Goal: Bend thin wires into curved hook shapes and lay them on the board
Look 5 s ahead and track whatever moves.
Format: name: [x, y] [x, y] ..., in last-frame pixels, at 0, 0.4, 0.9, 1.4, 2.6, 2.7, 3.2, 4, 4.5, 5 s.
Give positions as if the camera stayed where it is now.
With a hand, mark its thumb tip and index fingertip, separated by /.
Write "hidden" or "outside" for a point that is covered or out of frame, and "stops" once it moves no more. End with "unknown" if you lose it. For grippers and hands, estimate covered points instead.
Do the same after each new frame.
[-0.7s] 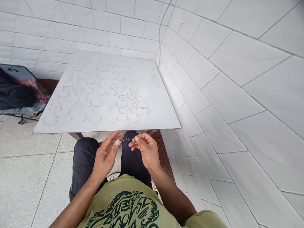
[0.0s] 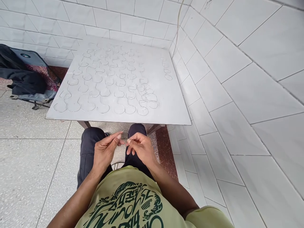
thin bent wire: [125, 139] [124, 141] [122, 140] [122, 149] [112, 142] [112, 142] [112, 147] [114, 142] stops
left hand: [120, 137]/[122, 133] [121, 139]/[124, 137] [121, 142]/[124, 144] [121, 149]/[121, 154] [106, 146]/[109, 150] [106, 146]/[109, 150] [109, 147]/[111, 151] [109, 146]/[111, 148] [110, 143]/[115, 140] [113, 147]/[114, 140]
right hand: [127, 140]/[129, 143] [126, 145]/[128, 148] [124, 152]/[126, 155] [125, 146]/[123, 149] [122, 143]/[115, 144] [122, 143]/[114, 144] [116, 147]/[117, 144] [122, 144]/[119, 144] [117, 146]/[120, 155] [121, 142]/[127, 151]

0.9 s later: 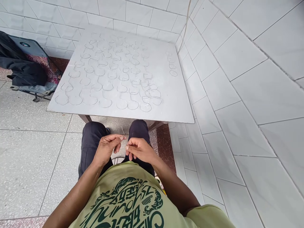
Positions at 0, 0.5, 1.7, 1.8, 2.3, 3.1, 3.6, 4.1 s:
thin bent wire: [124, 135] [124, 144] [114, 137] [114, 137] [114, 141] [117, 137] stops
left hand: [123, 137]/[126, 139] [123, 145]/[123, 149] [108, 141]/[111, 145] [108, 141]/[111, 144] [111, 142]/[113, 146] [111, 140]/[113, 143] [112, 138]/[117, 135] [115, 142]/[116, 135]
right hand: [126, 147]/[128, 151] [127, 142]/[125, 144] [124, 138]/[117, 139] [124, 138]/[117, 139] [118, 142]/[119, 139] [124, 139]/[121, 139] [120, 141]/[122, 151] [123, 138]/[129, 146]

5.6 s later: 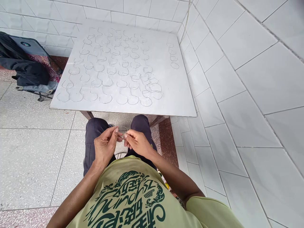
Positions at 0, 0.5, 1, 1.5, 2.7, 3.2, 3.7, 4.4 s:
thin bent wire: [122, 132] [126, 129] [128, 128] [126, 129] [178, 74] [178, 69] stops
left hand: [119, 131]/[120, 128] [120, 131]/[124, 132] [118, 128]/[121, 125] [116, 128]/[117, 126] [92, 132]/[91, 131] unknown
right hand: [124, 135]/[127, 143] [129, 133]/[132, 140] [133, 133]/[138, 141] [131, 134]/[137, 142] [178, 74]/[178, 78] [177, 69]/[177, 72] [179, 71]/[179, 73] [166, 92]/[164, 93]

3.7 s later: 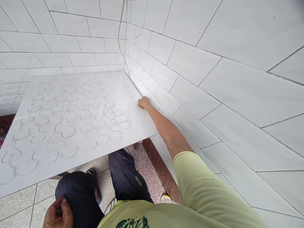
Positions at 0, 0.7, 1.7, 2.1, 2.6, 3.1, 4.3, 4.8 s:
right hand: [137, 101]/[138, 103] [133, 122]/[132, 124] [134, 125]/[133, 126] [137, 124]/[133, 124] [134, 122]/[133, 124] [135, 122]/[131, 122] [123, 107]/[120, 107] [115, 115]/[114, 116]

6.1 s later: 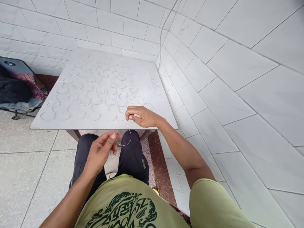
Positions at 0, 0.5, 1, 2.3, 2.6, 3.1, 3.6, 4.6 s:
thin curved wire: [126, 142] [117, 145] [112, 139] [113, 145] [112, 145] [116, 165] [117, 169] [120, 176]
left hand: [116, 136]/[119, 134] [111, 139]/[113, 137] [110, 142]/[112, 141] [114, 148]/[114, 148] [113, 150]/[113, 151] [118, 160]/[117, 162] [120, 162]/[118, 166] [122, 171]/[121, 173]
right hand: [131, 118]/[129, 122] [122, 134]/[122, 134] [118, 141]/[112, 143] [119, 155]/[116, 153] [116, 151]/[115, 153] [119, 149]/[116, 155] [119, 150]/[118, 157] [120, 154]/[122, 166]

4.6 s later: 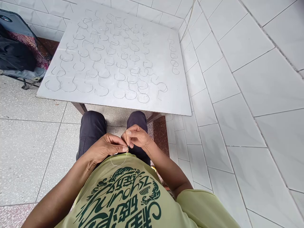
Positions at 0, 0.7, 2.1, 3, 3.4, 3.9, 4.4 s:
thin curved wire: [126, 153] [124, 129] [120, 131] [118, 127] [120, 131] [119, 137] [122, 142]
left hand: [127, 149]/[127, 150] [123, 130]/[124, 127] [110, 130]/[117, 129] [114, 132]/[115, 126] [119, 136]/[117, 127] [114, 146]/[116, 135] [117, 151]/[121, 141]
right hand: [127, 132]/[128, 144] [125, 135]/[132, 145] [124, 131]/[121, 134] [127, 131]/[123, 127] [130, 135]/[125, 131] [128, 144]/[121, 141] [127, 147]/[122, 144]

